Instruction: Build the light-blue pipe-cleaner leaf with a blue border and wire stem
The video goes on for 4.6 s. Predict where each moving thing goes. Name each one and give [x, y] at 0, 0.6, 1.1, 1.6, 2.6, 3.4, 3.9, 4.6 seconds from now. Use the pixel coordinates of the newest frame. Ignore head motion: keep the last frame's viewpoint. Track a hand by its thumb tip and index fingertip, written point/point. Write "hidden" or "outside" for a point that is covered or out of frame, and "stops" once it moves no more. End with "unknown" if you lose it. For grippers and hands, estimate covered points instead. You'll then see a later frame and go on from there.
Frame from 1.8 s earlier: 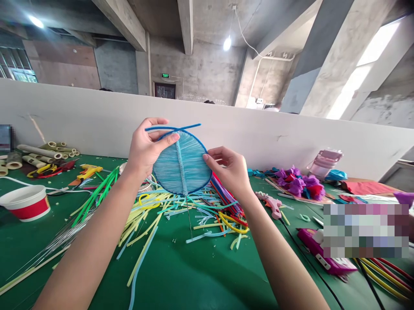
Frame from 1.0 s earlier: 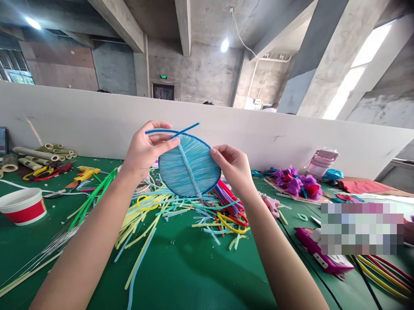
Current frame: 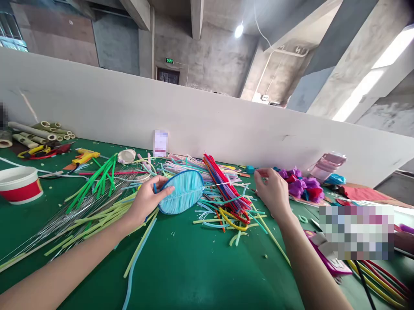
light-blue pipe-cleaner leaf with blue border and wire stem: [182, 192] [183, 193] [182, 195] [180, 196] [181, 202] stops
pink hot glue gun: [274, 201] [267, 198] [278, 193] [243, 176] [215, 188] stops
left hand: [177, 186]/[170, 184] [176, 180]/[173, 181] [176, 181]/[173, 179] [173, 178]/[172, 182] [176, 185]/[172, 188] [179, 187]/[173, 190] [178, 187]/[172, 190] [181, 194]/[173, 186]
right hand: [256, 173]/[256, 173] [262, 202]/[273, 206] [269, 192]/[286, 193] [230, 184]/[243, 181] [210, 195]/[222, 184] [212, 197]/[220, 185] [212, 197]/[222, 181] [212, 198]/[219, 183]

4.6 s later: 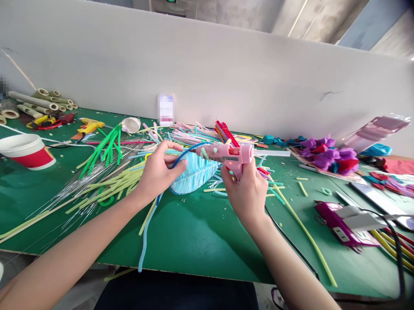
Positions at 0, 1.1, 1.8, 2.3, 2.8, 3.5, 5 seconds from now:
pink hot glue gun: [232, 154] [227, 159] [239, 154] [295, 144] [280, 170] [282, 172] [282, 172]
left hand: [190, 162]/[181, 154] [192, 162]/[182, 153] [192, 163]/[180, 156] [189, 160]/[177, 148] [186, 160]/[178, 142] [176, 152]/[171, 145] [177, 159]/[176, 145]
right hand: [227, 166]/[236, 150] [225, 168]/[230, 154] [230, 165]/[240, 156] [279, 150]/[281, 158] [278, 155]/[282, 161] [204, 149]/[201, 140] [207, 159]/[203, 152]

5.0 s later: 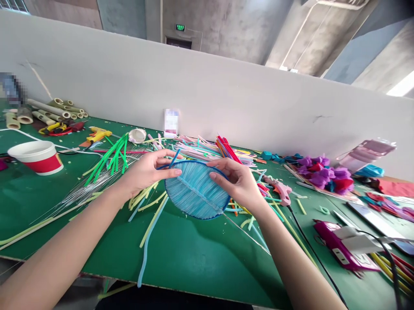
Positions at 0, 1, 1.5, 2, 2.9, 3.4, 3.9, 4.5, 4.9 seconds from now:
light-blue pipe-cleaner leaf with blue border and wire stem: [197, 189] [198, 196] [196, 200] [196, 198] [198, 184] [196, 187] [196, 187] [200, 188] [200, 188]
left hand: [183, 173]/[181, 159] [191, 176]/[185, 173] [193, 180]/[189, 177] [192, 183]/[189, 180] [193, 179]/[186, 177] [193, 179]/[186, 179] [193, 178]/[186, 177] [194, 181]/[185, 182] [194, 182]/[186, 182]
right hand: [210, 174]/[206, 167] [208, 176]/[201, 171] [205, 178]/[197, 174] [207, 177]/[199, 172] [207, 171]/[205, 170] [202, 171]/[202, 176] [221, 159]/[203, 163] [233, 154]/[229, 170] [228, 157]/[221, 163]

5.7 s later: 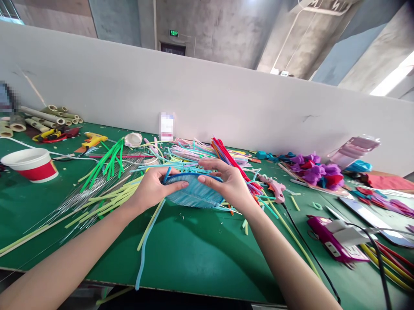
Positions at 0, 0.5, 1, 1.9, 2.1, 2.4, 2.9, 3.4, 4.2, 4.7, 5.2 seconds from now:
light-blue pipe-cleaner leaf with blue border and wire stem: [194, 190] [194, 190] [194, 191] [192, 190] [191, 190] [199, 167] [187, 167] [189, 174] [177, 193] [178, 199] [180, 202]
left hand: [189, 184]/[182, 184] [189, 184]/[182, 184] [190, 183]/[182, 183] [187, 179]/[180, 177] [186, 176]/[178, 174] [173, 160]/[174, 156] [179, 167]/[178, 164] [182, 170]/[180, 159] [175, 168]/[176, 171] [179, 172]/[180, 177] [181, 173]/[180, 178]
right hand: [196, 179]/[198, 165] [198, 178]/[198, 170] [198, 172]/[200, 175] [200, 172]/[200, 173] [197, 182]/[198, 181] [217, 159]/[212, 162] [211, 164]/[209, 169] [214, 165]/[210, 170] [197, 183]/[199, 191] [205, 175]/[204, 180] [209, 171]/[207, 179]

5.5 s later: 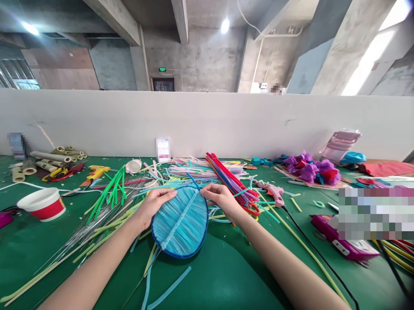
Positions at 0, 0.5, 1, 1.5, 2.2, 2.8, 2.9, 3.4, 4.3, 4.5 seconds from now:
light-blue pipe-cleaner leaf with blue border and wire stem: [180, 221] [179, 223] [180, 221] [179, 221] [174, 200] [186, 181] [186, 177] [170, 185] [157, 169] [152, 146]
scissors with yellow and red handles: [249, 214] [249, 214] [249, 214] [249, 214] [249, 214] [249, 214] [249, 214] [237, 212] [229, 213] [215, 223]
left hand: [179, 193]/[179, 197] [179, 193]/[179, 198] [178, 192]/[178, 198] [178, 192]/[178, 197] [167, 180]/[166, 182] [171, 188]/[173, 184] [181, 201]/[183, 187] [171, 187]/[171, 179] [158, 171]/[155, 161] [150, 148]/[149, 138]
right hand: [200, 191]/[203, 195] [199, 193]/[201, 197] [202, 186]/[200, 195] [216, 174]/[217, 187] [209, 181]/[214, 186] [203, 183]/[206, 185] [199, 186]/[203, 186] [227, 204]/[227, 207] [233, 205]/[227, 212] [235, 251]/[204, 226]

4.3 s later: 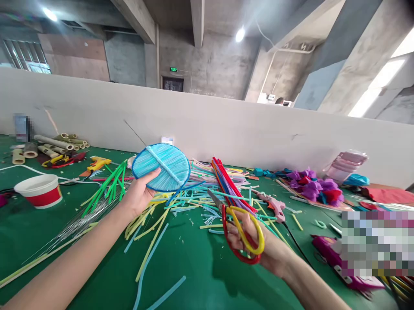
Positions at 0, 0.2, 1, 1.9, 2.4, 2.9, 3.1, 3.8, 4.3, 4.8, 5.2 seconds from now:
light-blue pipe-cleaner leaf with blue border and wire stem: [162, 168] [160, 144] [189, 145] [194, 149] [195, 150] [196, 151] [195, 151] [195, 152] [195, 153] [194, 151] [173, 133]
scissors with yellow and red handles: [237, 226] [225, 236] [224, 208] [223, 210] [223, 210] [222, 211] [222, 210] [221, 210] [221, 209] [220, 209] [210, 227]
left hand: [162, 170]/[160, 160] [159, 147]/[159, 136] [194, 149]/[188, 135] [198, 156]/[195, 141] [200, 157]/[196, 141] [200, 157]/[198, 146] [199, 157]/[198, 143] [199, 158]/[199, 150] [199, 157]/[199, 150] [198, 156]/[197, 148] [175, 140]/[171, 122]
right hand: [239, 217]/[230, 222] [242, 269]/[206, 235] [217, 209]/[212, 202] unknown

